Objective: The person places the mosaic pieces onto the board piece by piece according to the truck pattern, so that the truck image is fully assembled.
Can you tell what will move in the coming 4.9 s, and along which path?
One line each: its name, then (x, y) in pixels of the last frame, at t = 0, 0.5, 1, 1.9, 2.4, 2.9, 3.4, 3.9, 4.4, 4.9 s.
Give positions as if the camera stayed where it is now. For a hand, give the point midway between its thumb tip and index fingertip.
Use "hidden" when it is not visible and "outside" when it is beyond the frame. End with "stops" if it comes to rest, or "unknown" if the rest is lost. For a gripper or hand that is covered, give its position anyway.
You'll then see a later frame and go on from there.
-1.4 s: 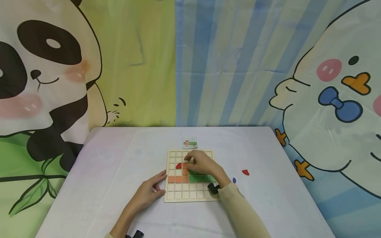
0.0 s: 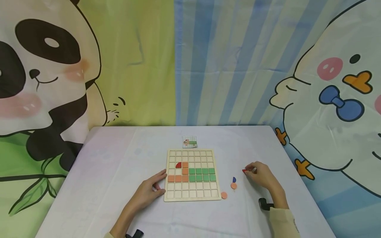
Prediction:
red quarter-circle mosaic piece: (244, 171) (242, 178) (242, 181) (240, 179) (240, 178) (232, 169) (214, 165) (198, 163) (183, 167) (175, 169)
right hand: (245, 172) (244, 180) (243, 182) (241, 182) (240, 181) (232, 172) (214, 168) (198, 165) (182, 169) (174, 171)

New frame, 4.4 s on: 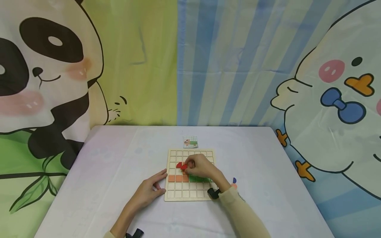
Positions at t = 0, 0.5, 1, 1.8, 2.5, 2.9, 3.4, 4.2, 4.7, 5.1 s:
red quarter-circle mosaic piece: (184, 167) (175, 169) (172, 170) stops
right hand: (183, 169) (174, 171) (172, 173) (171, 172) (210, 164) (229, 177) (235, 182) (230, 180) (232, 181) (234, 182)

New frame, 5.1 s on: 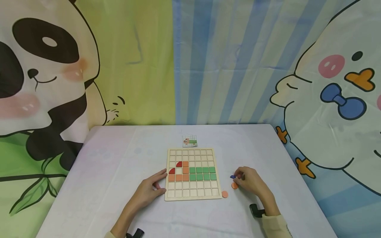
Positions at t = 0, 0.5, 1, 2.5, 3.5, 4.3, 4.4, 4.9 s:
blue semicircle mosaic piece: (233, 177) (233, 176) (233, 176) (203, 169) (180, 171) stops
right hand: (233, 181) (234, 180) (234, 180) (204, 171) (181, 174) (177, 171) (177, 171) (181, 170)

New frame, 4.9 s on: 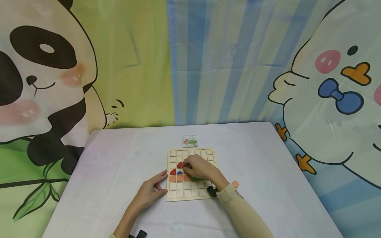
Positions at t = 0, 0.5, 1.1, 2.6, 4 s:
orange round mosaic piece: (235, 184) (235, 184) (235, 184) (234, 183) (209, 182)
right hand: (181, 171) (206, 170) (232, 180) (233, 185) (206, 186)

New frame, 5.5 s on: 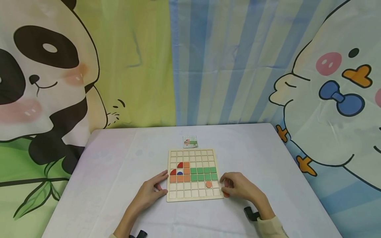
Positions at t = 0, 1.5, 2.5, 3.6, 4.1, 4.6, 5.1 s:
orange round mosaic piece: (226, 194) hidden (210, 187) (183, 186) stops

